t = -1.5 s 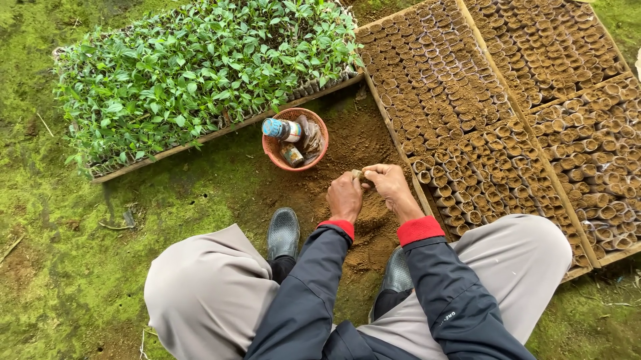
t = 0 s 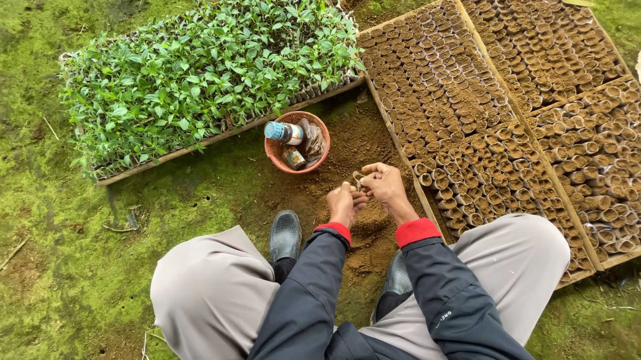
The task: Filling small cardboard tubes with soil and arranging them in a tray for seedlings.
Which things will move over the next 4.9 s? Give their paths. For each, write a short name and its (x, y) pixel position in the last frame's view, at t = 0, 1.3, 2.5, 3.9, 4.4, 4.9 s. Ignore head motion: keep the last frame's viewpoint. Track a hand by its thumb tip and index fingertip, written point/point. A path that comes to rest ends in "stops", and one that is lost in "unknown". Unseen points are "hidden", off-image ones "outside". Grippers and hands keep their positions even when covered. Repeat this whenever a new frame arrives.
small soil-filled seedling tube: (360, 180) (341, 181) (351, 184) (355, 183) (350, 181) (341, 177)
left hand: (344, 183)/(353, 189) (329, 178)/(337, 172) (340, 179)/(347, 173) (344, 178)/(350, 174) (339, 178)/(345, 175) (331, 174)/(340, 168)
right hand: (364, 180)/(364, 169) (345, 213)/(356, 196) (359, 180)/(359, 175) (366, 183)/(357, 176) (355, 181)/(353, 175) (351, 195)/(361, 185)

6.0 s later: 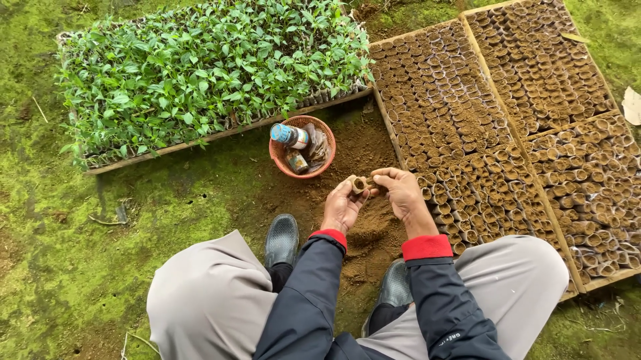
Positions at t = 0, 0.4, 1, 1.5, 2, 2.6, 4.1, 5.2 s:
right hand: (375, 176)/(373, 171) (373, 181)/(369, 175) (376, 184)/(369, 176) (377, 184)/(367, 178) (363, 186)/(369, 176) (371, 199)/(375, 191) (373, 191)/(373, 185) (369, 183)/(374, 176)

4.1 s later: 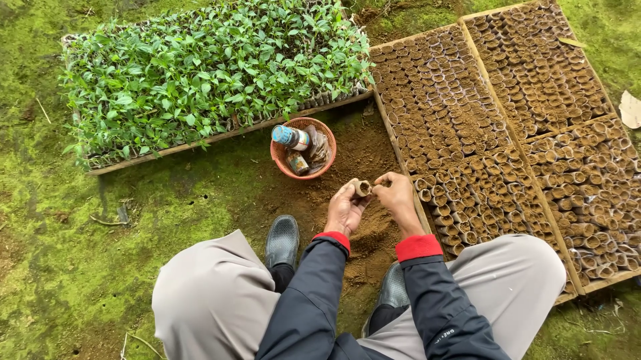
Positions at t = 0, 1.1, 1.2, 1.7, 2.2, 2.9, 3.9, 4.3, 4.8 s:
small soil-filled seedling tube: (363, 188) (365, 188) (365, 188) (363, 189) (374, 201) (447, 219) (439, 214) stops
left hand: (351, 184)/(354, 178) (352, 185)/(360, 184) (354, 184)/(361, 183) (351, 185)/(360, 182) (367, 193)/(373, 189) (419, 215)/(417, 218) (428, 214)/(426, 215) stops
right hand: (377, 190)/(376, 185) (374, 183)/(378, 176) (368, 185)/(375, 179) (376, 179)/(383, 174) (378, 194)/(376, 191) (447, 218)/(446, 214) (436, 213)/(437, 212) (438, 218)/(439, 221) (433, 215)/(437, 221)

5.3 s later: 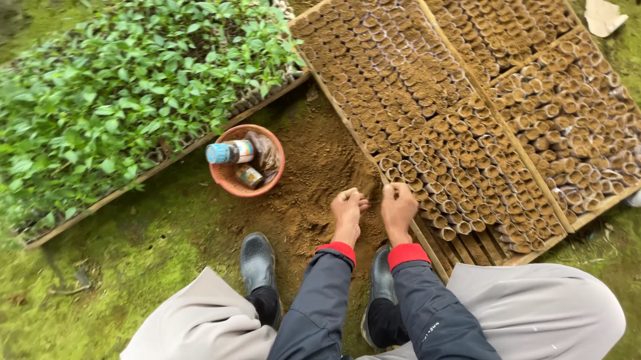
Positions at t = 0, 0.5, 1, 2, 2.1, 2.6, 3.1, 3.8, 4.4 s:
small translucent seedling tube: hidden hidden hidden (281, 158) (292, 161) (326, 180) (335, 182) (333, 190) (324, 191)
left hand: (356, 192)/(354, 190) (293, 203)/(300, 205) (275, 191)/(283, 193) (296, 171)/(278, 167) (301, 171)/(285, 161) (327, 185)/(328, 185) (316, 183)/(323, 186) (325, 191)/(326, 187) (322, 194)/(322, 200)
right hand: (389, 187)/(388, 186) (309, 201)/(315, 204) (265, 151)/(269, 149) (287, 160)/(288, 155) (299, 168)/(299, 163) (333, 185)/(334, 184) (345, 180)/(343, 183) (341, 185)/(340, 188) (325, 192)/(332, 188)

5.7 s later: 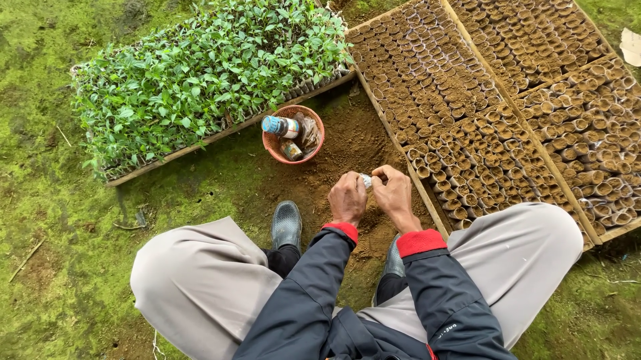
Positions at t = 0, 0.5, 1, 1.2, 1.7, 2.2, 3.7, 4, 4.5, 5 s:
small translucent seedling tube: (366, 181) (368, 175) (370, 178) (370, 179) (364, 184) (365, 184) (359, 188) (362, 180) (360, 180) (348, 170)
left hand: (359, 179)/(360, 182) (362, 179)/(364, 178) (367, 180)/(369, 179) (356, 179)/(355, 171) (359, 178)/(360, 179) (356, 179)/(356, 180) (352, 184)/(352, 185) (359, 186)/(355, 178) (355, 184)/(355, 187) (343, 174)/(344, 177)

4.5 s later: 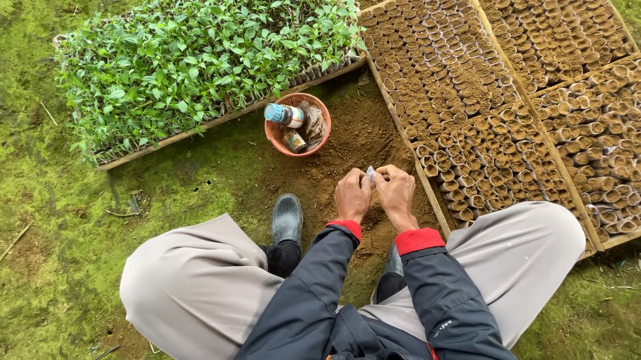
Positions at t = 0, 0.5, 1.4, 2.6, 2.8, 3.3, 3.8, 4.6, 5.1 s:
small translucent seedling tube: (371, 176) (357, 164) (353, 159) (363, 165) (364, 165) (365, 171) (361, 165) (361, 176) (360, 176)
left hand: (365, 180)/(365, 183) (352, 168)/(353, 171) (349, 163)/(351, 166) (361, 168)/(362, 171) (362, 168)/(363, 170) (362, 170)/(363, 171) (348, 173)/(356, 178) (352, 166)/(359, 162) (353, 167)/(359, 161)
right hand: (375, 176)/(374, 172) (384, 178)/(386, 176) (371, 162)/(372, 157) (371, 161)/(368, 157) (373, 162)/(371, 156) (365, 169)/(374, 165) (362, 167)/(368, 156) (366, 173)/(372, 161) (361, 173)/(368, 162)

